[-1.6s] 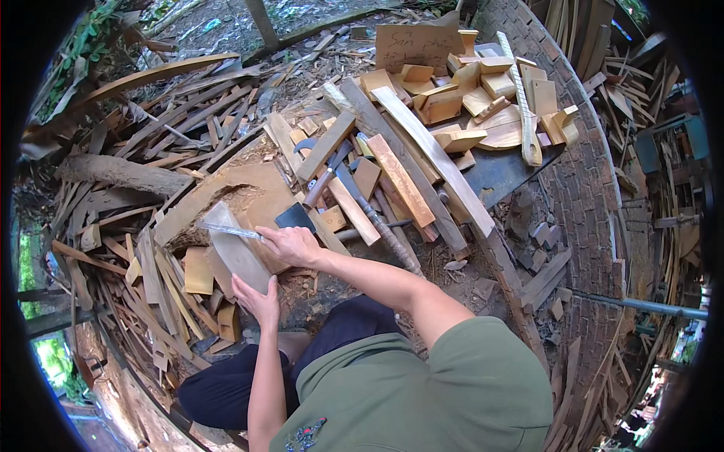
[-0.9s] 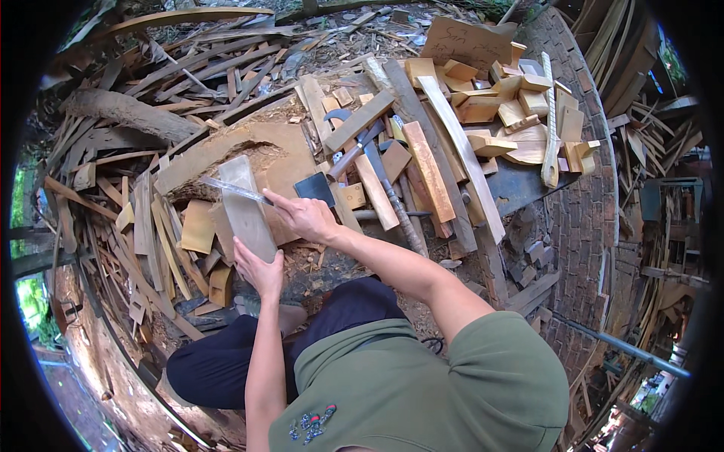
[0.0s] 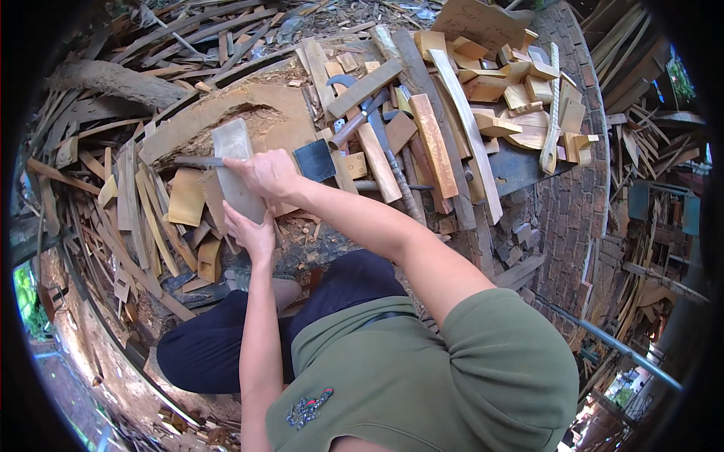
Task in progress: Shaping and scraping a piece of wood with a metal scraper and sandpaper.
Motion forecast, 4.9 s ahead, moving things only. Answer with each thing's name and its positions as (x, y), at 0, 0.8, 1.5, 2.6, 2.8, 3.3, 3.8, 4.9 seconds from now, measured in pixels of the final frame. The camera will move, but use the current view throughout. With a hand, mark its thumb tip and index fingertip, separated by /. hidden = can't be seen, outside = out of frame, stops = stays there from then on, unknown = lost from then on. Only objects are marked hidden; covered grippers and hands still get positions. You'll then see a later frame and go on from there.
curved grey wood piece: (239, 173) (238, 174) (235, 182) (241, 172) (227, 186) (232, 189) stops
long metal scraper blade: (209, 163) (209, 148) (318, 116) (349, 131) stops
left hand: (270, 209)/(222, 202) (276, 206)/(223, 199) (268, 209)/(218, 203) (256, 193)/(211, 188) (251, 205)/(205, 203) (363, 258)/(348, 236) (426, 260)/(419, 243) (516, 156)/(516, 145)
right hand: (243, 170)/(227, 160) (245, 157)/(232, 151) (335, 147)/(337, 125) (360, 165)/(359, 143) (369, 232)/(365, 213) (491, 279)/(494, 271) (504, 287)/(501, 283) (573, 191)/(570, 185)

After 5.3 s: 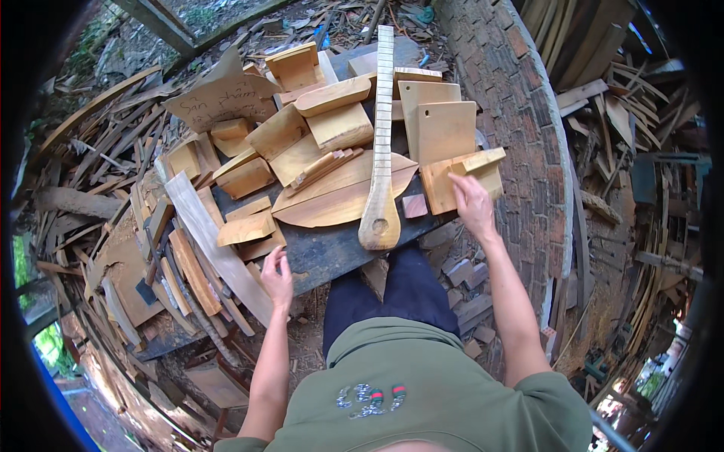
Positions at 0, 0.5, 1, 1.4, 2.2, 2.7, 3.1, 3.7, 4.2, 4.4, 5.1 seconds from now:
wooden board with corner hole: (428, 99) (423, 113) (443, 130) (448, 135) (424, 109) (420, 108) (413, 107) stops
plain rectangular wooden board: hidden (377, 69) (377, 69) (377, 69) (377, 69) (377, 69) (323, 99) (323, 97) (313, 92) (303, 84) (366, 171)
fretted wooden instrument neck: (382, 145) (382, 145) (382, 145) (382, 145) (382, 145) (386, 108) (385, 124) (384, 137) (385, 138) (386, 135) (385, 112)
left hand: (282, 258)/(279, 247) (360, 201)/(358, 190) (434, 137)/(411, 105) (430, 129)/(421, 118) (411, 115)/(400, 95) (401, 142)/(389, 123) (387, 168)/(376, 151) (387, 196)/(377, 184) (374, 188)/(366, 177) (369, 178)/(360, 166) (369, 195)/(364, 192)
right hand: (458, 187)/(453, 176) (440, 97)/(442, 94) (464, 122)/(468, 111) (468, 104)/(465, 107) (442, 86)/(449, 89) (436, 75)/(444, 76) (359, 95)/(350, 95) (356, 96)/(351, 94) (354, 88)/(349, 84) (352, 80)/(340, 76) (393, 153)/(373, 154)

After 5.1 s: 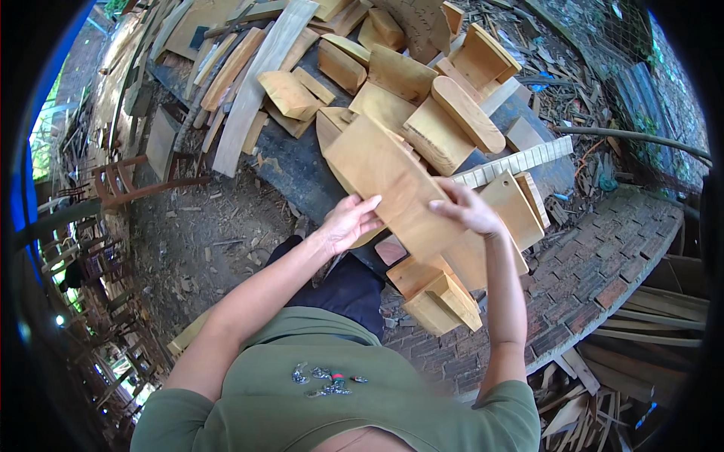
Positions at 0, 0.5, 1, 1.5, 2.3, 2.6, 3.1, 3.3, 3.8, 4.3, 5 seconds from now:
plain rectangular wooden board: (394, 186) (310, 201) (295, 183) (325, 193) stops
fretted wooden instrument neck: (475, 177) (475, 177) (433, 193) (436, 202) (445, 200) stops
left hand: (377, 198)/(381, 190) (294, 207)/(298, 205) (290, 190)/(293, 187) (334, 206)/(332, 210) (203, 230)/(205, 228) (191, 230)/(194, 227) (150, 164)/(154, 159) (144, 132)/(149, 126) (161, 53)/(163, 37) (177, 41)/(178, 20) (176, 43)/(178, 20)
right hand: (431, 206)/(424, 184) (370, 220)/(370, 201) (385, 219)/(373, 205) (391, 222)/(382, 217) (235, 211)/(236, 204) (190, 191)/(190, 187) (190, 125)/(192, 124) (198, 115)/(202, 115) (205, 37)/(219, 29) (206, 39)/(218, 32) (208, 43)/(217, 35)

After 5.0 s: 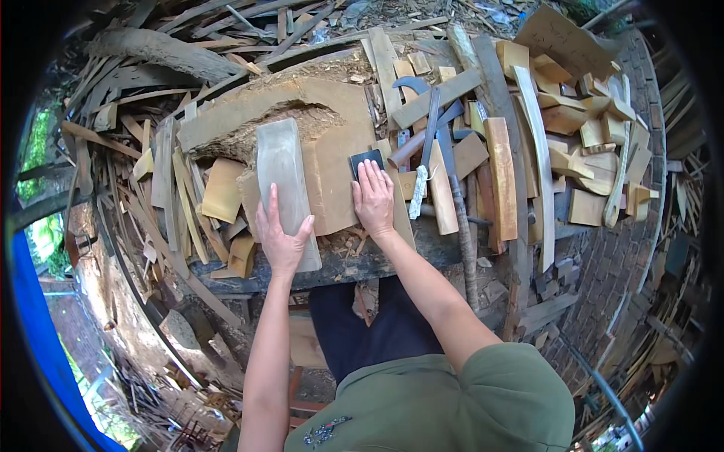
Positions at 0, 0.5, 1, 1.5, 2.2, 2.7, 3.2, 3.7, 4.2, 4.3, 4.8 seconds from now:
curved grey wood piece: (285, 190) (286, 191) (283, 185) (291, 188) (284, 174) (286, 166) stops
dark blue sandpaper: (365, 165) (368, 165) (369, 151) (345, 167) (300, 198) (285, 155) (293, 166) (295, 149) (293, 141) (278, 125) (282, 120)
left hand: (311, 218)/(269, 185) (323, 222)/(270, 188) (328, 240)/(264, 221) (333, 236)/(273, 214) (314, 232)/(262, 210) (322, 204)/(266, 191) (324, 205)/(273, 195) (325, 193)/(270, 182) stops
right hand: (354, 182)/(361, 163) (366, 185)/(362, 161) (364, 175)/(362, 150) (374, 165)/(373, 137) (323, 211)/(302, 194) (297, 168)/(284, 147) (303, 174)/(288, 156) (306, 162)/(288, 144) (304, 156)/(290, 139) (292, 143)/(279, 127) (286, 142)/(274, 125)

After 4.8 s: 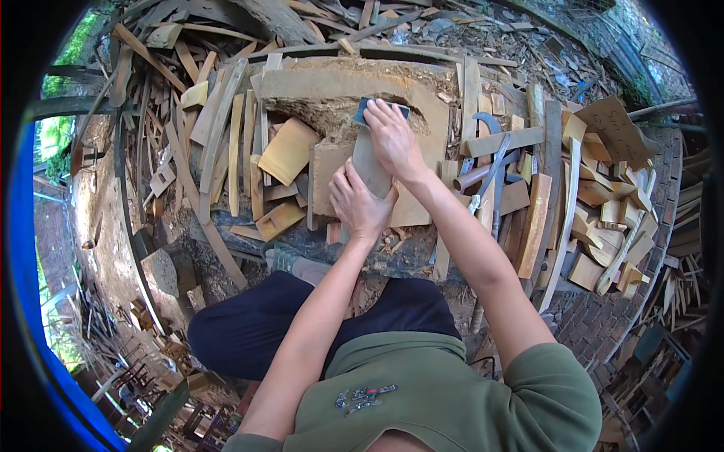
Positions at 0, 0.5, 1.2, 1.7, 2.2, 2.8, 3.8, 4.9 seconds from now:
curved grey wood piece: (371, 158) (371, 156) (366, 169) (362, 170) (364, 159) (370, 154) hidden hidden
long metal scraper blade: (489, 179) (489, 179) (489, 179) (484, 166) (363, 183) (352, 162) (368, 110) (378, 100)
dark blue sandpaper: (378, 112) (371, 123) (441, 144) (451, 158) stops
left hand: (391, 187)/(349, 162) (389, 188)/(349, 162) (366, 226)/(331, 209) (357, 224)/(352, 217) (371, 221)/(323, 193) (386, 201)/(338, 174) unknown
right hand: (376, 133)/(370, 113) (370, 141)/(364, 123) (428, 155)/(440, 133) (463, 195)/(476, 186) (404, 217)/(396, 194) (401, 196)/(381, 173) (411, 143)/(394, 124) (423, 137)/(403, 117)

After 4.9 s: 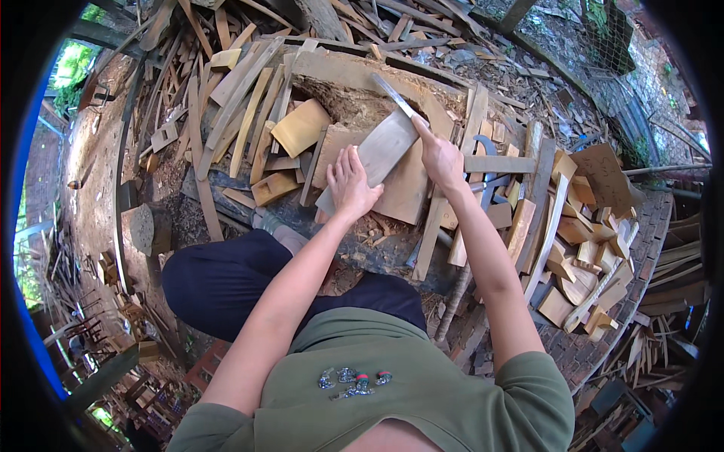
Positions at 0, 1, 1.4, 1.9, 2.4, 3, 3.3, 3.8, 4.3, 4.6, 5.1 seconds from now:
long metal scraper blade: (397, 99) (428, 115) (398, 108) (343, 146) (343, 124) (363, 98) (366, 93) (363, 91) (357, 109) (375, 72) (395, 78)
right hand: (428, 143)/(414, 122) (440, 160)/(438, 137) (419, 158)/(416, 134) (394, 189)/(373, 163) (388, 169)/(369, 146) (392, 148)/(383, 124) (394, 144)/(384, 123) (391, 148)/(381, 123) (388, 156)/(377, 132) (401, 120)/(394, 98) (411, 126)/(410, 101)

